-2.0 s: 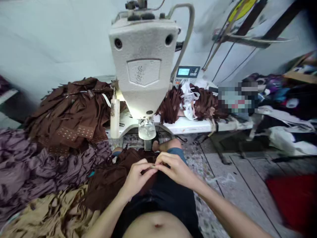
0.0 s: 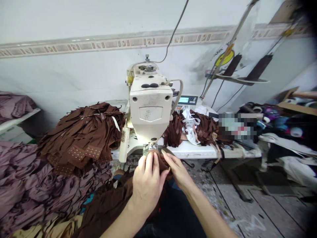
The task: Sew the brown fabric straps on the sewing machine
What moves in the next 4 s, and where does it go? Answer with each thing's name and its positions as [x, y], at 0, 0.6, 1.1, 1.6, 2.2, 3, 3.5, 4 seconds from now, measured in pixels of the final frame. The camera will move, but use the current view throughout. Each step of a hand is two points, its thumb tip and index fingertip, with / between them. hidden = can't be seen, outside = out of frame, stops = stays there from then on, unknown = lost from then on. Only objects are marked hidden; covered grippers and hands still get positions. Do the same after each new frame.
brown fabric garment: [159, 173] [157, 177] [147, 181] [151, 188] [151, 214] [157, 190] [164, 178] [158, 178]
left hand: [165, 169]/[159, 154] [150, 169]/[154, 158] [138, 169]/[142, 167] [144, 180]/[141, 171] [161, 187]/[160, 188] [157, 172]/[159, 157] [151, 174]/[157, 163] [151, 176]/[155, 164]
right hand: [163, 154]/[159, 159] [164, 157]/[157, 161] [160, 163]/[155, 169] [172, 180]/[172, 181] [163, 177]/[161, 179] [162, 153]/[160, 161] [181, 168]/[180, 167] [209, 121]/[211, 125]

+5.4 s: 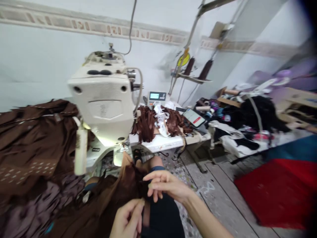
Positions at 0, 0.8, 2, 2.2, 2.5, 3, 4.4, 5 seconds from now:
brown fabric garment: [126, 185] [126, 185] [118, 206] [120, 203] [122, 200] [124, 200] [118, 201] [121, 200]
brown fabric strap: [147, 210] [138, 195] [128, 207] [129, 176] [129, 169] [132, 176] [133, 162] [127, 156]
left hand: [143, 202]/[148, 208] [137, 199]/[143, 204] [124, 170]/[126, 163] [127, 173]/[127, 164] [123, 173]/[129, 162] [122, 168]/[130, 156] [121, 173]/[119, 180] [121, 171]/[123, 170]
right hand: [150, 189]/[143, 184] [136, 184]/[137, 176] [125, 200]/[130, 203] [126, 163]/[129, 167] [121, 153]/[128, 155] [132, 164]/[131, 173] [128, 167]/[132, 160] [128, 148]/[130, 149]

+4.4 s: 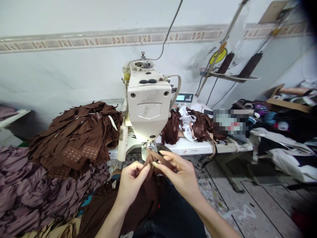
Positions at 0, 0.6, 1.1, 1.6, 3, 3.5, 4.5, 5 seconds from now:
brown fabric garment: [148, 192] [150, 192] [154, 190] [151, 187] [147, 212] [148, 206] [158, 187] [154, 181]
brown fabric strap: [161, 159] [154, 154] [159, 139] [156, 144] hidden hidden hidden hidden
left hand: [149, 168]/[147, 174] [150, 166]/[150, 166] [156, 167]/[158, 154] [145, 172]/[150, 159] [156, 197]/[152, 188] [156, 184]/[156, 184] [155, 167]/[156, 154] [146, 171]/[151, 160]
right hand: [157, 163]/[160, 158] [155, 146]/[157, 147] [154, 139]/[152, 138] [158, 138]/[157, 141] [153, 196]/[161, 202] [153, 185]/[154, 180] [162, 166]/[160, 176] [169, 159]/[166, 164]

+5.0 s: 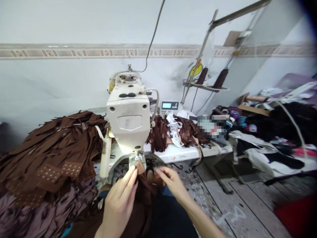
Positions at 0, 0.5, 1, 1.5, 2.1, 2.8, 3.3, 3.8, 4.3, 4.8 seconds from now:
brown fabric garment: [143, 195] [140, 183] [142, 187] [145, 189] [142, 207] [144, 205] [137, 200] [133, 205] [142, 202] [140, 207]
brown fabric strap: hidden hidden [161, 140] [166, 188] [154, 201] [146, 229] [152, 216] [158, 193] [146, 220] [145, 177]
left hand: [133, 184]/[138, 171] [139, 200]/[149, 192] [143, 209]/[152, 203] [148, 196]/[148, 190] [140, 190]/[145, 174] [141, 182]/[143, 166] [160, 223]/[161, 212] [149, 188]/[149, 174] [140, 179]/[142, 171] [143, 182]/[143, 171]
right hand: [158, 168]/[156, 173] [153, 132]/[155, 132] [161, 137]/[163, 139] [168, 193]/[164, 190] [157, 200]/[154, 204] [146, 227]/[146, 234] [153, 209]/[156, 214] [157, 192]/[161, 200] [141, 215]/[146, 220] [137, 161]/[141, 166]

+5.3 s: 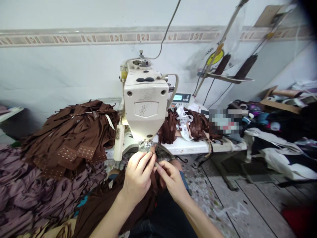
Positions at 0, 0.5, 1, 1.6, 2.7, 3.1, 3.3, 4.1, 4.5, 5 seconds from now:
brown fabric garment: [151, 192] [157, 185] [157, 183] [146, 191] [147, 192] [150, 190] [152, 189] [143, 188] [145, 185] [150, 205]
brown fabric strap: [156, 173] [157, 168] [157, 165] [151, 164] [151, 153] [154, 141] [155, 138] [159, 153] hidden hidden
left hand: [150, 166]/[157, 155] [149, 165]/[154, 154] [147, 164]/[153, 152] [145, 161]/[143, 166] [144, 168]/[148, 166] [148, 170]/[153, 157] [149, 167]/[152, 154] [124, 177]/[126, 178] [124, 168]/[127, 159] [152, 192]/[154, 195]
right hand: [157, 165]/[156, 172] [157, 159]/[157, 167] [158, 156]/[161, 167] [149, 170]/[158, 175] [153, 144]/[154, 145] [152, 139]/[151, 139] [151, 137]/[150, 136] [156, 166]/[156, 164] [153, 170]/[160, 179] [156, 177]/[157, 184]

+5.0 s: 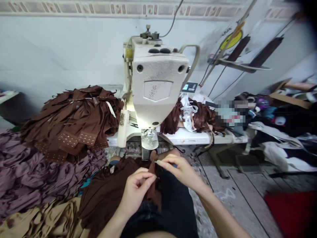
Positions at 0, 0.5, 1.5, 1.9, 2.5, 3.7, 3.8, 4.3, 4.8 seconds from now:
brown fabric garment: [151, 188] [155, 186] [153, 179] [157, 175] [158, 171] [148, 173] [149, 173] [148, 179] [145, 184]
left hand: [153, 177]/[155, 180] [154, 169]/[155, 173] [156, 160]/[160, 147] [155, 157]/[160, 149] [158, 150]/[158, 140] [147, 172]/[150, 173] [152, 174]/[152, 170] [157, 172]/[155, 165] [153, 166]/[153, 169]
right hand: [158, 164]/[159, 171] [160, 154]/[157, 159] [162, 149]/[153, 140] [162, 148]/[155, 140] [159, 142]/[157, 144] [163, 165]/[166, 164] [161, 166]/[162, 165] [158, 171]/[158, 173] [155, 168]/[152, 159]

